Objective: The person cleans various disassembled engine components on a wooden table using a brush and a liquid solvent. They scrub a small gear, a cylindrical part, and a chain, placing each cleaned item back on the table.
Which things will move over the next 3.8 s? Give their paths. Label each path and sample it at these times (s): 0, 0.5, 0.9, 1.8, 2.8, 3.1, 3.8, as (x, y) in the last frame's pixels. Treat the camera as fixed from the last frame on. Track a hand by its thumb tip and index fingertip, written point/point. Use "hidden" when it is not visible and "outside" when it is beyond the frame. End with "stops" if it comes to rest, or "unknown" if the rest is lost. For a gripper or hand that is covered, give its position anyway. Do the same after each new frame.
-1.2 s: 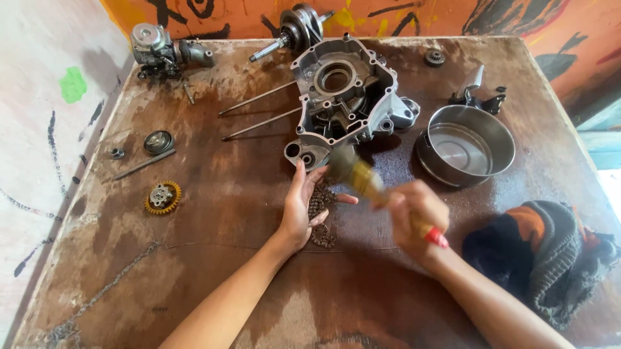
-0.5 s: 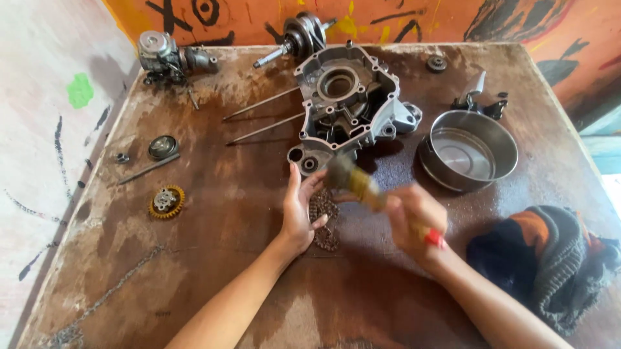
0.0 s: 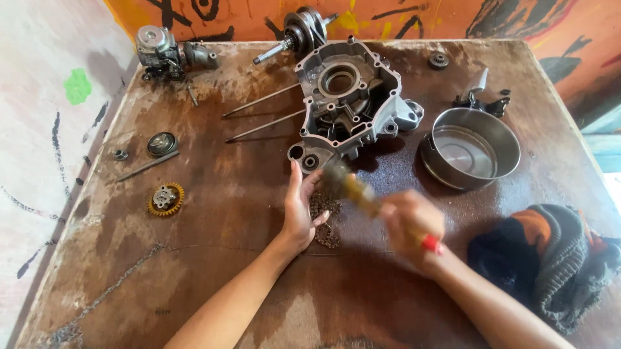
wooden brush with red tip: (380, 209) (378, 214) (383, 204) (378, 206) (366, 222) (373, 215) (365, 231)
right hand: (379, 218)/(386, 224) (372, 226)/(379, 228) (387, 204)/(390, 209) (376, 220)/(383, 225) (358, 242)/(369, 235) (372, 224)/(379, 225) (360, 242)/(371, 237)

